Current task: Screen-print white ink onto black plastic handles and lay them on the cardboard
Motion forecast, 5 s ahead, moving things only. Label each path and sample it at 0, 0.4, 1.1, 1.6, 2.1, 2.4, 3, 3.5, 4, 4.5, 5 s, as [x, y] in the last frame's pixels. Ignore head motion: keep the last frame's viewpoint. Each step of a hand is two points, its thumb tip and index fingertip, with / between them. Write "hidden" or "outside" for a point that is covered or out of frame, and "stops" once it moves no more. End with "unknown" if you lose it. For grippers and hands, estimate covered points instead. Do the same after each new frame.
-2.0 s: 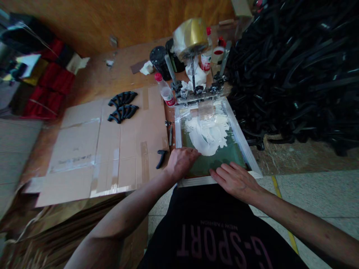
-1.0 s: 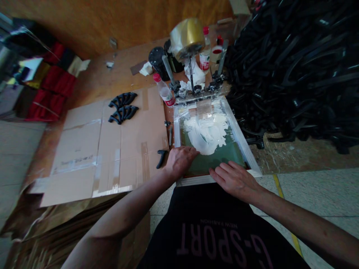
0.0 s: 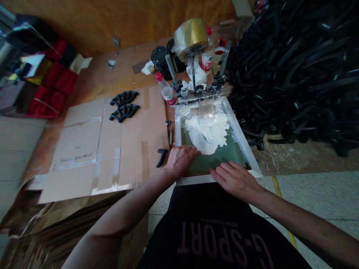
left hand: [199, 153]/[193, 156] [196, 151]/[191, 156] [198, 152]/[199, 155] [200, 150]/[199, 152] [199, 153]/[197, 154] [198, 152]/[198, 153] [195, 147]/[193, 150] [184, 154]/[173, 143] [182, 160]/[176, 148] stops
right hand: [219, 174]/[212, 172] [219, 173]/[213, 172] [219, 173]/[216, 176] [219, 173]/[216, 175] [220, 173]/[216, 175] [219, 173]/[216, 175] [220, 174]/[214, 174] [215, 182]/[212, 172] [199, 152]/[203, 155] [195, 154]/[199, 157] [192, 151]/[196, 154]

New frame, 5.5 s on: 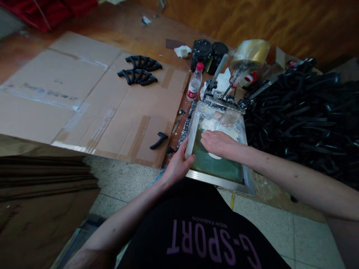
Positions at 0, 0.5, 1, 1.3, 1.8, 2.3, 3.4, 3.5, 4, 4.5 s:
ink-covered strip of tape: hidden hidden hidden hidden [210, 132] [211, 134] [211, 131] [213, 132] [220, 140] [224, 142]
right hand: [204, 143]/[205, 144] [207, 139]/[207, 138] [207, 134]/[206, 132] [208, 132]/[206, 131] [212, 131]/[210, 132] [214, 133]/[211, 134] [216, 125]/[214, 125] [219, 127]/[217, 128] [227, 143]/[224, 143] [231, 145]/[230, 146]

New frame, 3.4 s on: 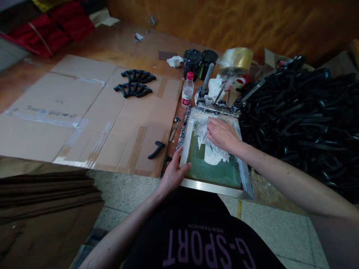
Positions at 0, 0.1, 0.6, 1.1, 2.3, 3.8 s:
aluminium screen-printing frame with green mesh: [215, 150] [215, 151] [215, 151] [215, 151] [255, 109] hidden
ink-covered strip of tape: [205, 137] [207, 138] [214, 146] [218, 148] [272, 156] outside
left hand: [189, 163]/[183, 147] [190, 163]/[183, 147] [191, 162]/[183, 146] [191, 161]/[184, 147] [203, 94]/[211, 103] outside
right hand: [209, 132]/[208, 131] [211, 133]/[210, 134] [221, 148]/[218, 149] [225, 150]/[224, 151] [281, 161]/[274, 161] outside

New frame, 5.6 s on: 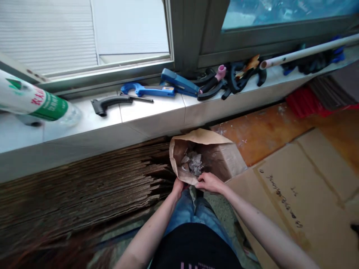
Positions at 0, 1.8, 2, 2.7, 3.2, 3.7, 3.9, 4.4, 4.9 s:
right hand: [196, 186]/[197, 185] outside outside unknown

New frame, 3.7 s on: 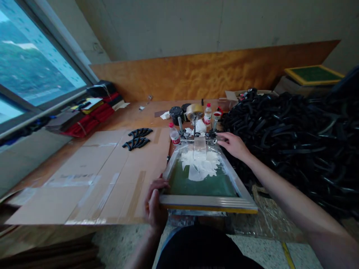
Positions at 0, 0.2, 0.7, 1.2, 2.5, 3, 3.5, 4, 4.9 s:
small wooden squeegee: [200, 146] [199, 148] [217, 160] [217, 170] stops
left hand: [153, 192]/[167, 189] [157, 197]/[169, 195] [157, 198]/[169, 194] [161, 203]/[168, 193] [163, 206]/[167, 195] stops
right hand: [218, 142]/[215, 135] [199, 149]/[197, 139] [214, 163]/[213, 158] [206, 136]/[211, 135] [211, 138]/[204, 141] [208, 139]/[204, 138] [203, 137]/[205, 137] [195, 137]/[198, 135] [196, 135]/[194, 134]

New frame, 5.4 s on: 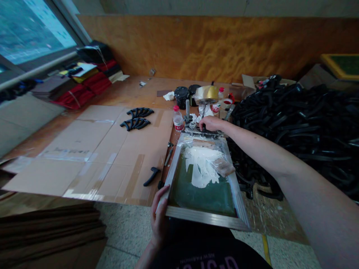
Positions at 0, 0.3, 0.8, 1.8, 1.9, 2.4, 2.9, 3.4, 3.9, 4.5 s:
right hand: [206, 127]/[201, 131] [199, 125]/[205, 124] [202, 125]/[202, 123] [186, 126]/[192, 126] [187, 126]/[191, 126] [189, 128]/[189, 126] [187, 128]/[192, 124] [194, 130]/[189, 127] [186, 127]/[193, 122] [191, 129]/[188, 129]

